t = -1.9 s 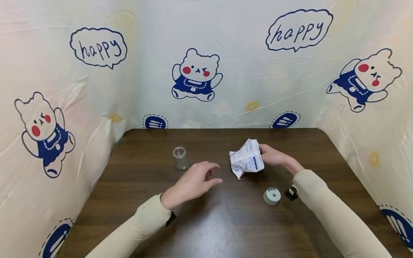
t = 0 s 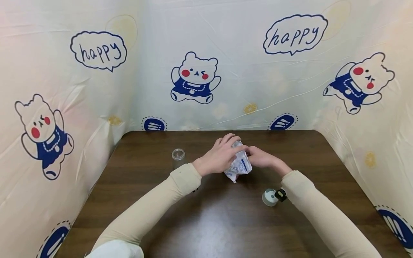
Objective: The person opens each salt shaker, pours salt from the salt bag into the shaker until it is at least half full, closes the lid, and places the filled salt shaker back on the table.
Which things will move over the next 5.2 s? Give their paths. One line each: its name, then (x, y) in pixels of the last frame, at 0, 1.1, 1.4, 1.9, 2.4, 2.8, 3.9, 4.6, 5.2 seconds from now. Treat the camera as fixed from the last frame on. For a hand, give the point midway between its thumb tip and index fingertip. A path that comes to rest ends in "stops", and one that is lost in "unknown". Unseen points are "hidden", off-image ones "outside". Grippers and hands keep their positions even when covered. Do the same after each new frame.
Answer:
white and blue salt bag: (238, 162) (233, 164) (233, 165) (232, 166) (233, 160) (232, 156) (231, 149) (233, 143) (229, 140)
left hand: (236, 153) (229, 149) (226, 149) (225, 150) (224, 145) (224, 142) (221, 135) (223, 128) (215, 125)
right hand: (233, 158) (231, 159) (234, 161) (234, 166) (230, 166) (228, 164) (229, 167) (212, 157) (217, 152)

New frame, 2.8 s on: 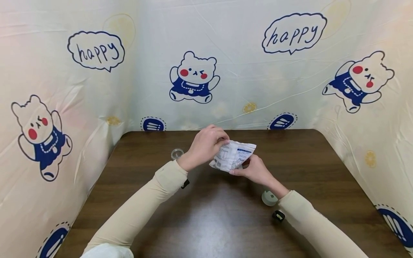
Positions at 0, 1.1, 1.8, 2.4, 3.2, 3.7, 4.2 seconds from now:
white and blue salt bag: (231, 156) (230, 149) (232, 143) (228, 140) (220, 141) (216, 139) (212, 136)
left hand: (223, 142) (220, 135) (222, 128) (214, 125) (202, 129) (195, 129) (188, 131)
right hand: (227, 164) (229, 167) (211, 157) (216, 152) (208, 158) (207, 157) (206, 153)

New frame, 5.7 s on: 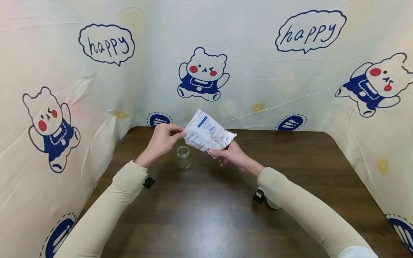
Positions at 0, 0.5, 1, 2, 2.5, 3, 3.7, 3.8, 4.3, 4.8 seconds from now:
white and blue salt bag: (207, 133) (204, 135) (203, 135) (200, 135) stops
left hand: (179, 133) (176, 136) (174, 138) (172, 140) stops
right hand: (205, 147) (203, 145) (201, 143) (201, 142) stops

